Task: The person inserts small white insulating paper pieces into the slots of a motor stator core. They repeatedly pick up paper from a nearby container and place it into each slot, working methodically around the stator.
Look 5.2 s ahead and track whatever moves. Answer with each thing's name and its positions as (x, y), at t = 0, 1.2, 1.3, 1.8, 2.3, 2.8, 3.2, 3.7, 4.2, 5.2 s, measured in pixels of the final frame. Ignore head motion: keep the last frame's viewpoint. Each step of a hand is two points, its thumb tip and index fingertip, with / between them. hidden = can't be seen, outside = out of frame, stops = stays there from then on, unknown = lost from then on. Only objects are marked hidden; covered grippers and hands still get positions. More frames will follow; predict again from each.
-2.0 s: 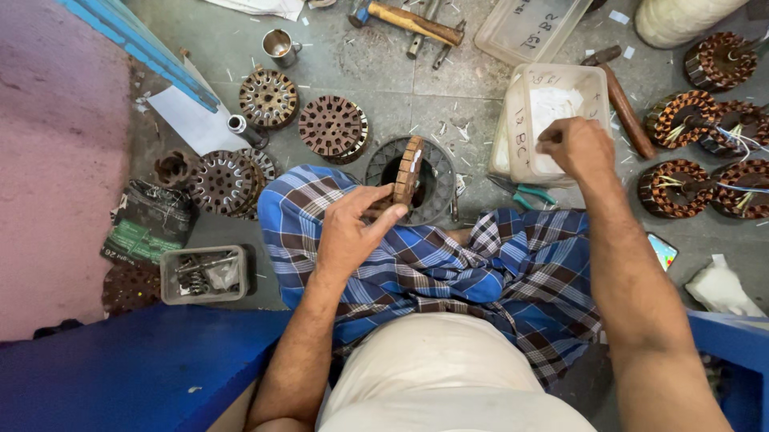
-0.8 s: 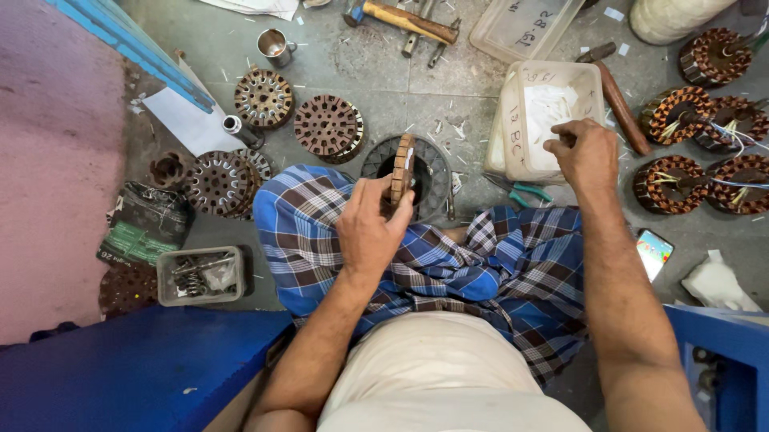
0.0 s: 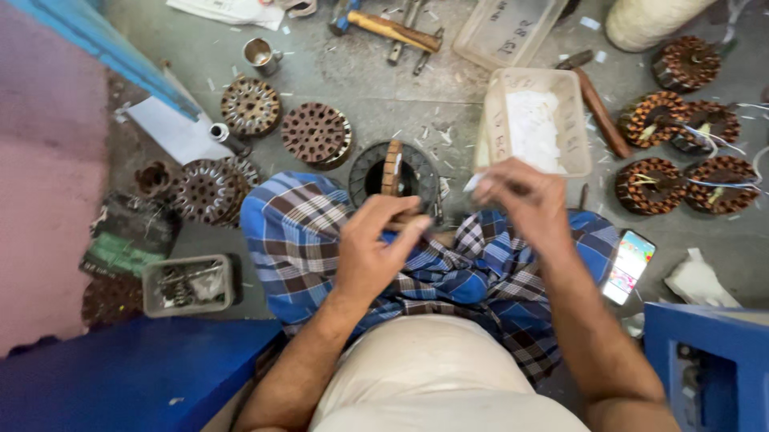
small white insulating paper piece: (472, 184) (394, 184) (394, 183) hidden hidden hidden hidden hidden hidden hidden
left hand: (422, 222)/(414, 203) (386, 206)/(380, 180) (386, 207)/(380, 181) (385, 208)/(379, 182) (385, 209)/(380, 182) (387, 214)/(381, 189) (387, 215)/(382, 189) (385, 213)/(377, 190) (389, 208)/(379, 191) (412, 234)/(414, 228)
right hand: (484, 185)/(480, 172) (402, 189)/(402, 180) (401, 190)/(401, 181) (402, 194)/(398, 184) (399, 188)/(399, 180) (403, 190)/(401, 184) (402, 200)/(399, 190) (400, 204)/(397, 188) (522, 156)/(531, 132) (427, 230)/(421, 211)

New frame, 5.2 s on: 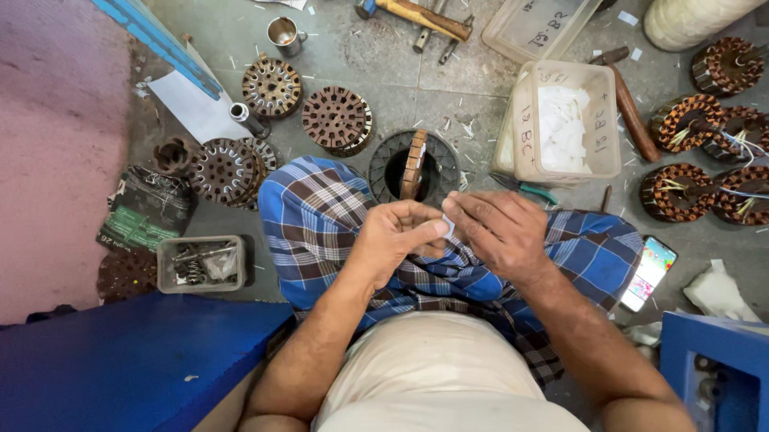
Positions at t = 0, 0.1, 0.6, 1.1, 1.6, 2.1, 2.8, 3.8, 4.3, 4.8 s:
small white insulating paper piece: (447, 226) (446, 225) (439, 235) (430, 185) (419, 173) (424, 173) (423, 171) (427, 174) hidden hidden
left hand: (440, 225)/(442, 219) (438, 223)/(439, 216) (434, 235)/(435, 232) (420, 206)/(400, 189) (413, 196)/(406, 174) (416, 198)/(406, 175) (412, 191)/(409, 172) (419, 194)/(414, 173) stops
right hand: (457, 222)/(453, 202) (456, 217)/(453, 199) (443, 235)/(444, 228) (440, 195)/(439, 180) (428, 179)/(426, 169) (429, 177)/(429, 163) (430, 176)/(429, 167) (436, 176)/(433, 167) (428, 178)/(429, 170) (426, 184)/(427, 172)

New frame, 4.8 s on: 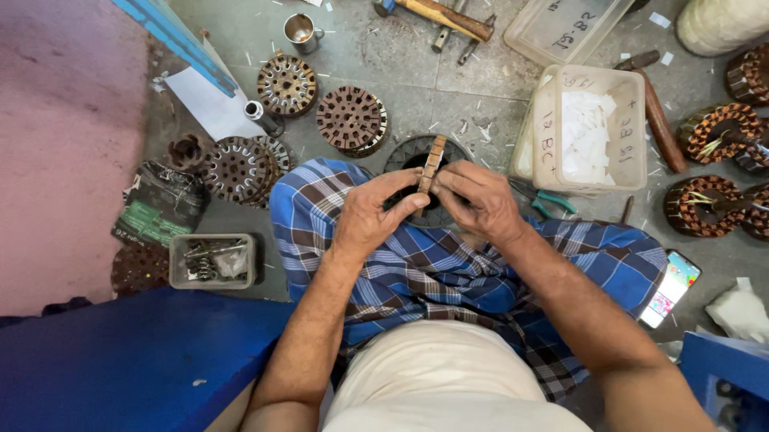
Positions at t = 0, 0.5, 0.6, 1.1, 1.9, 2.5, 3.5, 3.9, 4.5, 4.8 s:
small white insulating paper piece: hidden hidden hidden hidden (467, 235) (444, 228) (432, 180) (433, 180) hidden hidden
left hand: (425, 203)/(419, 178) (426, 204)/(413, 186) (423, 198)/(413, 183) (423, 200)/(413, 181) (455, 236)/(459, 227) (436, 234)/(437, 228) (422, 202)/(417, 179) (423, 203)/(416, 176) stops
right hand: (435, 191)/(436, 180) (568, 139)/(576, 125) (569, 148)/(580, 128) (571, 149)/(577, 140) (485, 238)/(477, 231) (451, 235)/(452, 230) (440, 188)/(441, 177) (441, 192)/(446, 162) (438, 188)/(438, 181) (437, 195)/(436, 184)

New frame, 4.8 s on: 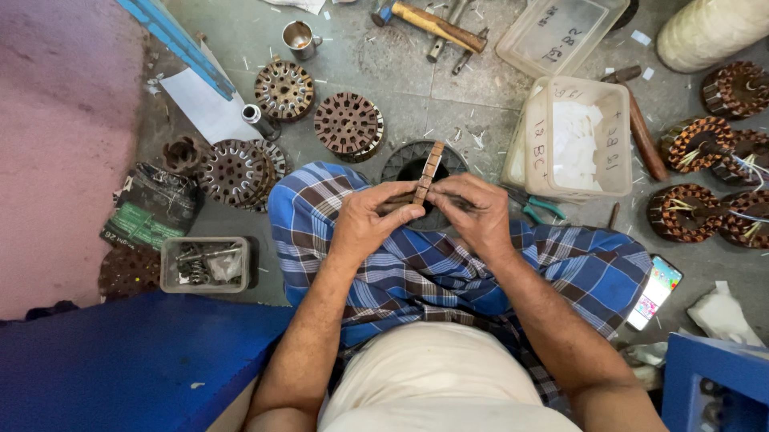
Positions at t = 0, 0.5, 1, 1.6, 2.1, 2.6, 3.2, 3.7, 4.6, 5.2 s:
small white insulating paper piece: hidden hidden hidden hidden hidden hidden (457, 215) (443, 243) (433, 181) (434, 180)
left hand: (420, 211)/(417, 183) (422, 210)/(415, 184) (425, 193)/(416, 178) (427, 206)/(413, 181) (421, 197)/(411, 179) (416, 193)/(409, 176) (453, 223)/(451, 212) (440, 238)/(439, 234) (418, 202)/(418, 178) (420, 201)/(419, 176)
right hand: (434, 198)/(433, 187) (436, 197)/(435, 184) (575, 159)/(588, 141) (552, 165)/(555, 154) (552, 171)/(553, 156) (560, 152)/(570, 141) (468, 222)/(467, 199) (448, 239)/(447, 232) (441, 186)/(440, 175) (442, 192)/(445, 168)

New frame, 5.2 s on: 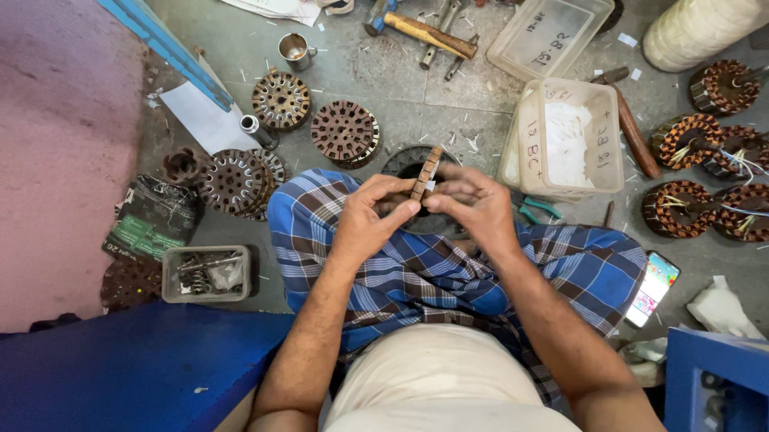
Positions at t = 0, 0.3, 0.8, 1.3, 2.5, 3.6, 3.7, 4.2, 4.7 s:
small white insulating paper piece: hidden hidden hidden hidden hidden (448, 230) (448, 242) (432, 189) (427, 184)
left hand: (416, 205)/(414, 181) (416, 208)/(416, 182) (414, 209)/(415, 181) (417, 203)/(411, 178) (406, 191)/(403, 178) (443, 235)/(443, 226) (443, 238)/(441, 233) (411, 200)/(408, 189) (413, 203)/(412, 184)
right hand: (438, 196)/(441, 173) (436, 190)/(434, 184) (431, 196)/(432, 187) (437, 199)/(435, 184) (558, 145)/(566, 140) (456, 231)/(458, 227) (453, 238)/(455, 234) (440, 197)/(441, 181) (433, 194)/(434, 182)

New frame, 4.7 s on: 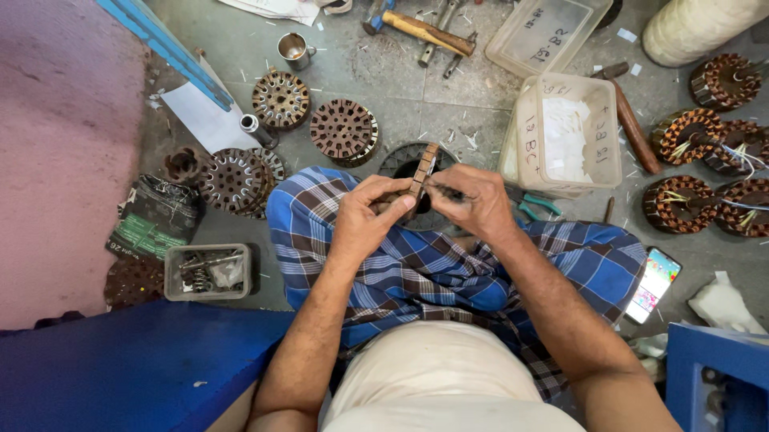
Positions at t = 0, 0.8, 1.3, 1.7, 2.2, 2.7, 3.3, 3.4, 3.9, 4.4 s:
small white insulating paper piece: hidden hidden hidden hidden hidden hidden (445, 222) (441, 231) (429, 215) (422, 186)
left hand: (412, 201)/(411, 182) (411, 206)/(413, 184) (412, 206)/(411, 184) (414, 208)/(405, 181) (415, 200)/(404, 180) (404, 195)/(396, 178) (437, 230)/(437, 220) (436, 234)/(435, 227) (419, 219)/(418, 214) (415, 209)/(408, 181)
right hand: (432, 193)/(433, 180) (431, 193)/(429, 186) (430, 197)/(431, 186) (438, 202)/(432, 188) (543, 162)/(549, 142) (561, 133)/(565, 124) (453, 228)/(454, 218) (449, 230)/(449, 224) (439, 223)/(437, 206) (427, 190)/(427, 180)

